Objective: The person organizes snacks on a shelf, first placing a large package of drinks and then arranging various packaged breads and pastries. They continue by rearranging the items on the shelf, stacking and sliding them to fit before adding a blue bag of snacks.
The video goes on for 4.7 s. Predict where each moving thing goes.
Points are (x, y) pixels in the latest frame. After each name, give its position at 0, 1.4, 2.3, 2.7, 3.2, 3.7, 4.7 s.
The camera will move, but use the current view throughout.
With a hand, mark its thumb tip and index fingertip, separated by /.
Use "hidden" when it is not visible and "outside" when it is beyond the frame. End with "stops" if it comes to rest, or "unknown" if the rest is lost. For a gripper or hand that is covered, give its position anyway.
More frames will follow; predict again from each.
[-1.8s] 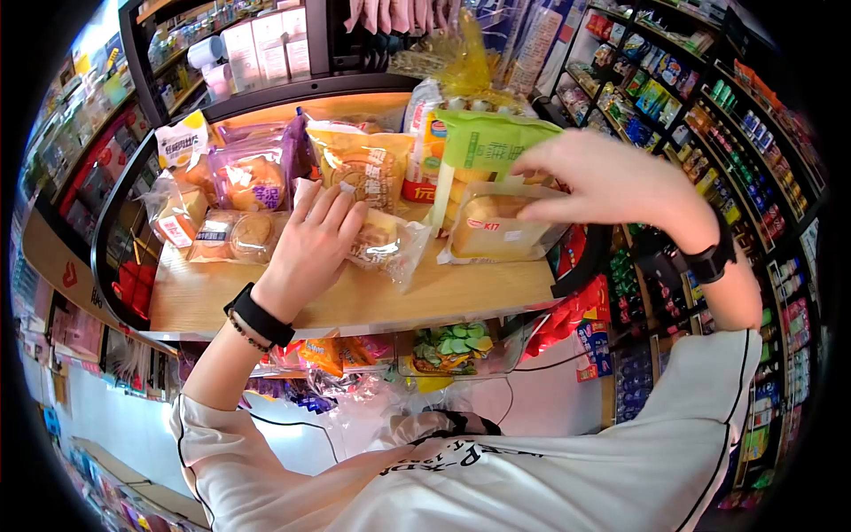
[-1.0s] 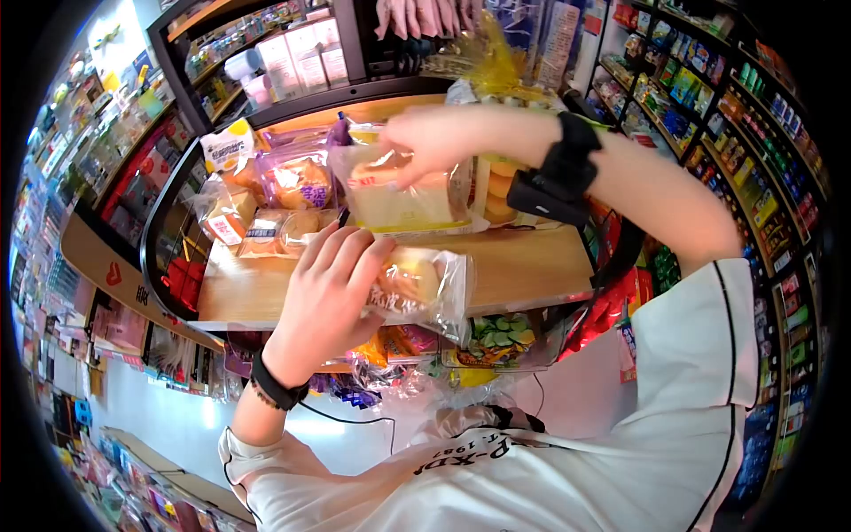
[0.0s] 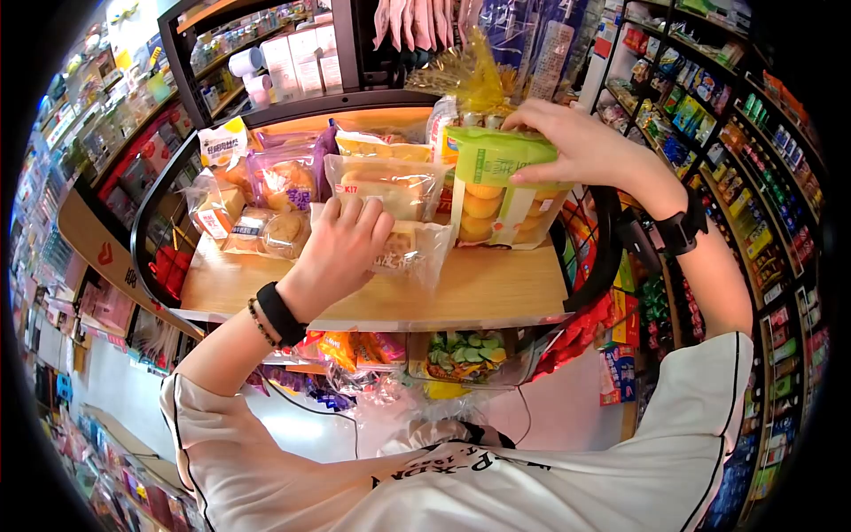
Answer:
clear-wrapped cake with red and white label: (390, 247) (263, 274) (263, 274) (270, 278) (267, 268) (270, 248) (267, 253)
clear pack of round brown pastries: (267, 234) (272, 229) (281, 220) (276, 213) stops
left hand: (364, 267)/(376, 222) (251, 258)/(267, 217) (270, 230)/(277, 186) (254, 318)/(273, 243) (256, 291)/(260, 248) (262, 272)/(269, 212) (500, 257)/(544, 214)
right hand: (517, 178)/(513, 127) (524, 192)/(497, 125) (521, 188)/(497, 119) (522, 188)/(494, 122) (521, 190)/(496, 121) (528, 191)/(498, 128) (507, 129)/(505, 88)

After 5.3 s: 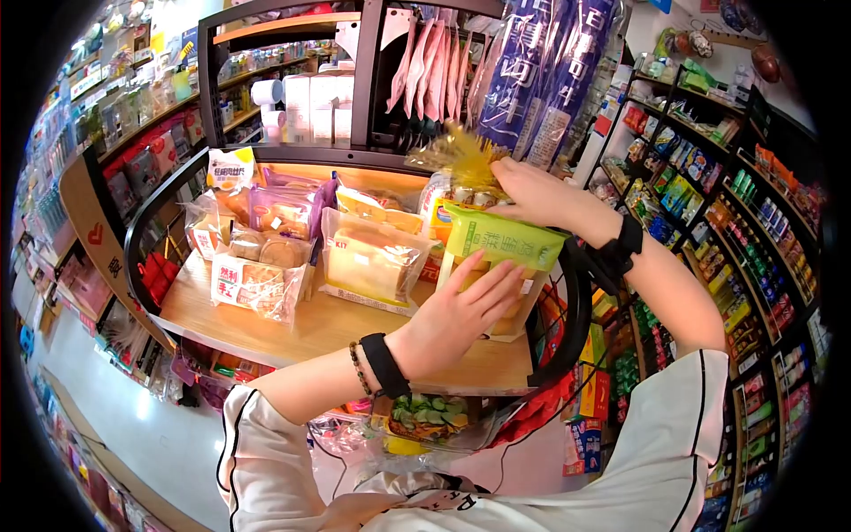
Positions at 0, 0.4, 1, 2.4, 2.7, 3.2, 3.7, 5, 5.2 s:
left hand: (477, 326)/(515, 288) (474, 323)/(512, 285) (457, 350)/(494, 307) (233, 315)/(245, 231) (243, 300)/(277, 223) (238, 312)/(274, 233) (245, 309)/(278, 235) (259, 293)/(279, 264) (256, 296)/(274, 262)
right hand: (490, 209)/(498, 174) (497, 206)/(507, 185) (527, 212)/(523, 183) outside/(451, 519) outside (377, 515)/(376, 492) (292, 468)/(300, 452) stops

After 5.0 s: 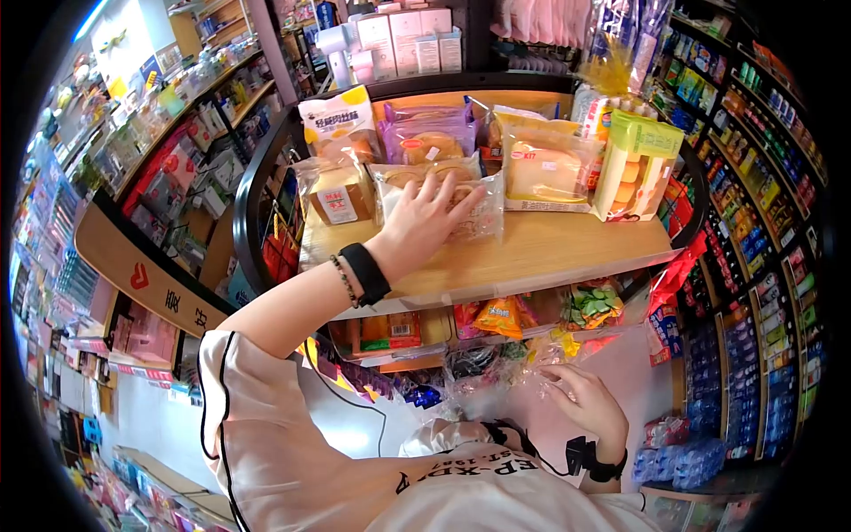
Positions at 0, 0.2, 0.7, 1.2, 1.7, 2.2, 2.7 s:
left hand: (443, 230)/(484, 185) (442, 233)/(475, 184) (466, 301)/(446, 309) (427, 405)/(429, 395) (530, 448)/(528, 442) (528, 456)/(525, 450) (432, 386)/(387, 379)
right hand: (548, 389)/(545, 370) (544, 393)/(542, 373) (536, 392)/(531, 373) (536, 365)/(528, 352) (631, 299)/(605, 324) (619, 287)/(595, 312) (572, 322)/(548, 350)

